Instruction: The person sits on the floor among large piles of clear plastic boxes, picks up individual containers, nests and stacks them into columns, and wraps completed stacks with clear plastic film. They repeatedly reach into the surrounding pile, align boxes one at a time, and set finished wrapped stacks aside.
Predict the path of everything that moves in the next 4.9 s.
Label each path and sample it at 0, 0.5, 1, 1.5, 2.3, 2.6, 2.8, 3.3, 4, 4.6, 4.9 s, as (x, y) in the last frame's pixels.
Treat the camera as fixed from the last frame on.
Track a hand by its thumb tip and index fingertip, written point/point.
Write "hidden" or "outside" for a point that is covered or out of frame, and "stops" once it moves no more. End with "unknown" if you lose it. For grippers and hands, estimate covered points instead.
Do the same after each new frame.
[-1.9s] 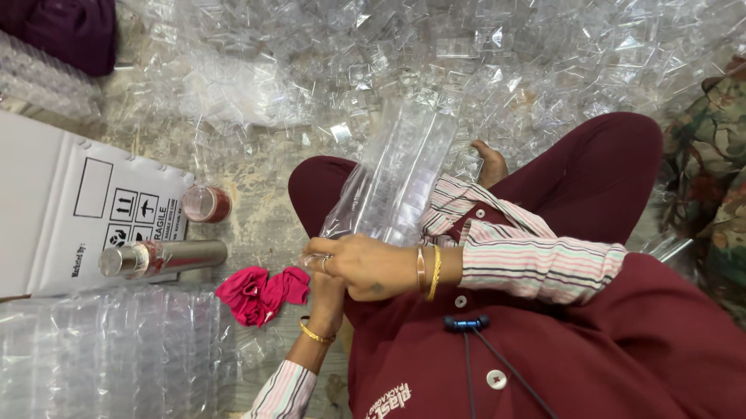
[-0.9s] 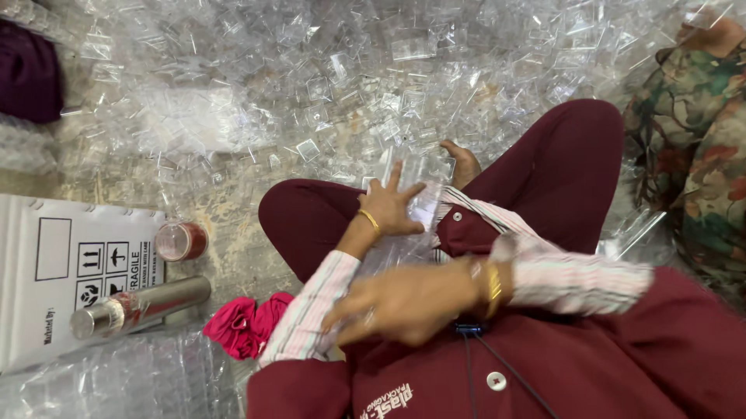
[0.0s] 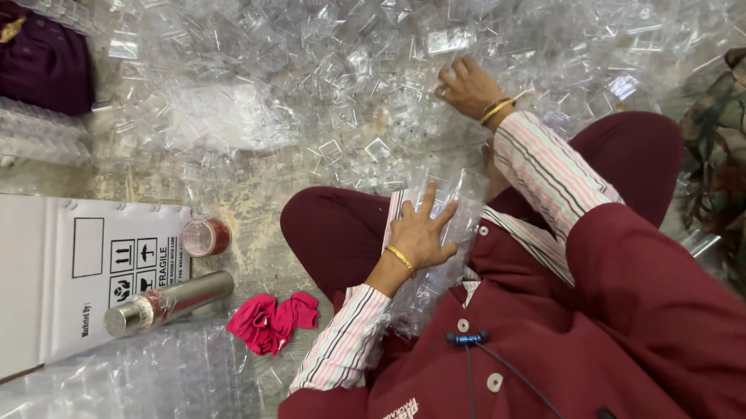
stack of nested clear boxes: hidden hidden (494, 86) (425, 136) (422, 142) (444, 124) (451, 120) (470, 101) (480, 90) (475, 80) (466, 82)
left hand: (452, 250)/(455, 203) (372, 169)/(359, 135) (365, 140)/(348, 115) (383, 137)/(381, 114) (417, 150)/(410, 114) (396, 148)/(381, 120) (390, 136)/(383, 126) (375, 113)/(357, 131) (383, 109)/(367, 105) (424, 97)/(411, 77) (434, 123)/(437, 94)
right hand: (445, 94)/(437, 89) (483, 104)/(474, 73) (479, 104)/(491, 73) (433, 173)/(433, 118) (430, 172)/(425, 116) (454, 120)/(443, 100) (459, 115)/(456, 94) (469, 111)/(486, 76) (492, 92)/(497, 71) (493, 89)/(495, 56) (472, 100)/(486, 63)

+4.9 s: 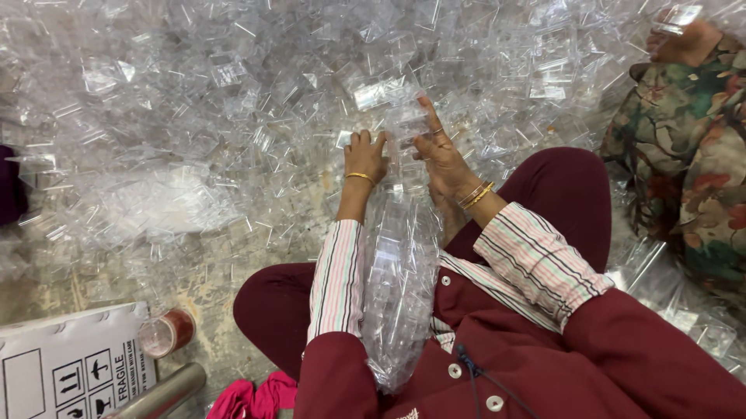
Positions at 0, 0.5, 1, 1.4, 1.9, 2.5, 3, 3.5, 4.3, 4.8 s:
stack of nested clear boxes: (408, 122) (373, 166) (388, 146) (386, 145) (372, 164) (377, 167) (278, 207) (202, 343) (205, 364) (205, 364)
left hand: (388, 160)/(386, 132) (352, 167)/(343, 137) (372, 191)/(366, 157) (342, 166)/(321, 156) (368, 179)/(356, 142) (378, 187)/(371, 156) (297, 224)/(275, 190) (226, 322)/(192, 353) (216, 239)/(181, 244) (321, 177)/(286, 154)
right hand: (416, 139)/(423, 100) (387, 193)/(382, 138) (399, 164)/(400, 125) (395, 168)/(396, 125) (391, 187)/(387, 143) (391, 193)/(388, 134) (401, 160)/(404, 112) (403, 155)/(395, 137) (391, 159)/(381, 130) (394, 173)/(382, 149)

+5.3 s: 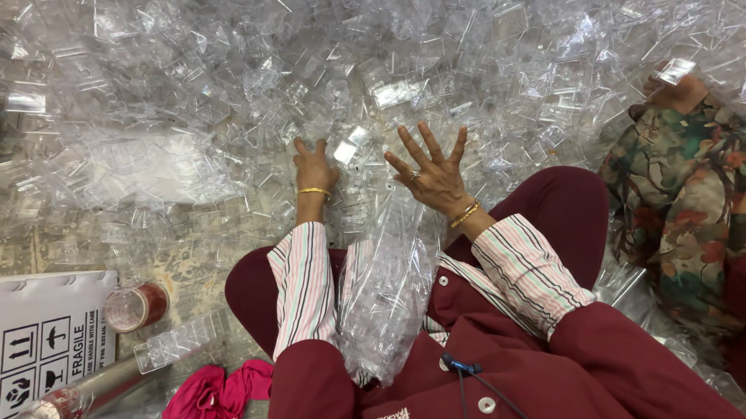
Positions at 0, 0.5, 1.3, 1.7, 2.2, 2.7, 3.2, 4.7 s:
stack of nested clear boxes: hidden hidden hidden hidden hidden (409, 156) (419, 144) (413, 135)
left hand: (335, 167)/(324, 134) (406, 197)/(409, 178) (407, 194)/(410, 177) (387, 189)/(386, 153) (367, 190)/(366, 174) (374, 140)/(364, 125) (356, 161)/(358, 149) (346, 163)/(341, 122)
right hand: (391, 173)/(382, 152) (389, 180)/(385, 167) (391, 189)/(385, 162) (395, 174)/(398, 132) (395, 176)/(403, 131) (416, 158)/(420, 125) (412, 174)/(424, 123) (409, 157)/(424, 115)

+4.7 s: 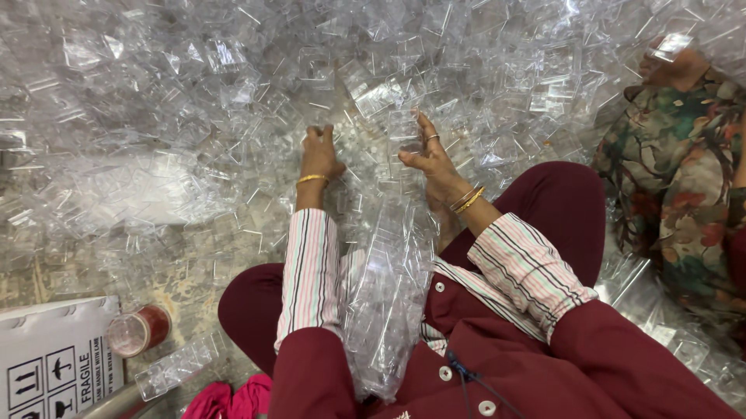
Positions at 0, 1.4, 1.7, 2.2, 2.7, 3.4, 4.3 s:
stack of nested clear boxes: (404, 134) (379, 152) (382, 182) (392, 156) (390, 133) (368, 159) (384, 132)
left hand: (340, 166)/(332, 126) (326, 153)/(332, 141) (321, 156)/(309, 139) (368, 185)/(378, 150) (294, 171)/(279, 146) (336, 158)/(331, 157) (309, 165)/(268, 151)
right hand: (402, 157)/(414, 112) (393, 168)/(388, 129) (391, 194)/(373, 155) (403, 155)/(393, 133) (402, 156)/(401, 127) (379, 182)/(381, 137) (400, 148)/(401, 117)

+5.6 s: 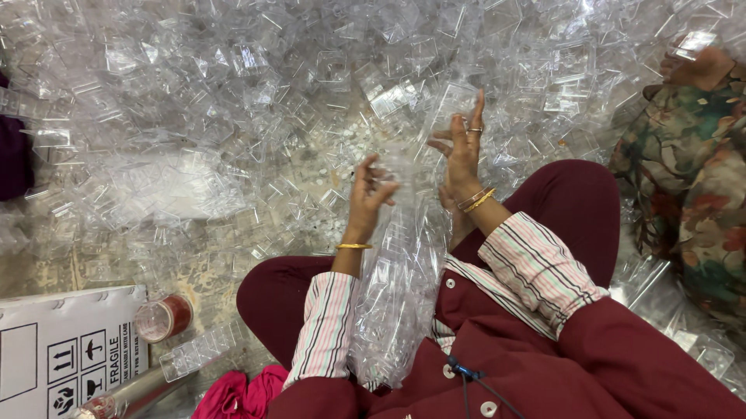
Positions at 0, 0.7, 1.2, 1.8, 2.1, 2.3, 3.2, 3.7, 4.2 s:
stack of nested clear boxes: (449, 126) (389, 182) (394, 181) (414, 138) (413, 141) (403, 160) (399, 214) (387, 189) (386, 194)
single clear plastic box: hidden (316, 166) (339, 165) (198, 222) hidden hidden hidden hidden hidden
left hand: (395, 183)/(377, 155) (318, 172)/(291, 159) (358, 174)/(317, 157) (227, 213)/(152, 226) outside (70, 268)/(22, 258) (361, 200)/(361, 191) (366, 204)/(369, 184) (356, 188)/(347, 173)
right hand: (455, 118)/(483, 94) (409, 194)/(386, 159) (426, 192)/(392, 162) (428, 165)/(425, 163) (433, 150)/(412, 121) (419, 172)/(420, 165) (438, 216)/(381, 199) (408, 198)/(383, 174) (409, 206)/(379, 184)

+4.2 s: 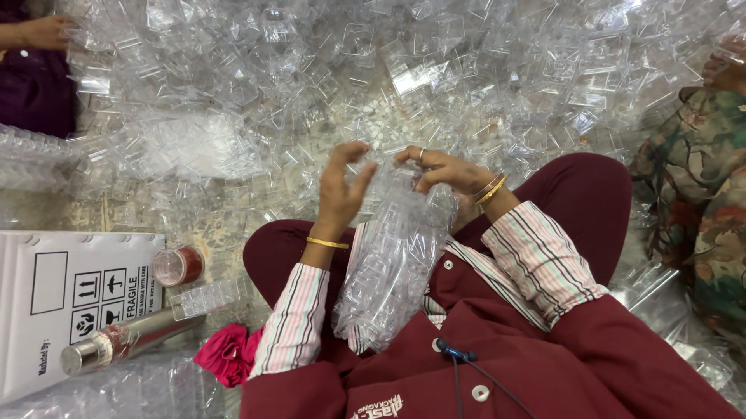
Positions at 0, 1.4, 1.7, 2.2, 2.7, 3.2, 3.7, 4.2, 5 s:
stack of nested clear boxes: (207, 298) (207, 298) (207, 298) (207, 298) (220, 286) (226, 270) (202, 280) (240, 282) (313, 277)
stack of nested clear boxes: (399, 175) (394, 154) (400, 141) (389, 146) (431, 143) (435, 149) (374, 201) (360, 232) (333, 238)
left hand: (369, 165)/(362, 149) (356, 185)/(355, 159) (343, 140)/(311, 117) (396, 172)/(354, 131) (235, 258)/(182, 270) (253, 244)/(214, 265) (254, 257)/(224, 216) (231, 308)/(172, 241) (356, 290)/(316, 251)
right hand: (420, 189)/(394, 165) (412, 157)/(405, 138) (410, 152)/(411, 128) (416, 171)/(414, 129) (459, 153)/(442, 115) (463, 165)/(449, 120) (413, 225)/(398, 193) (410, 239)/(395, 212) (382, 340)/(364, 348)

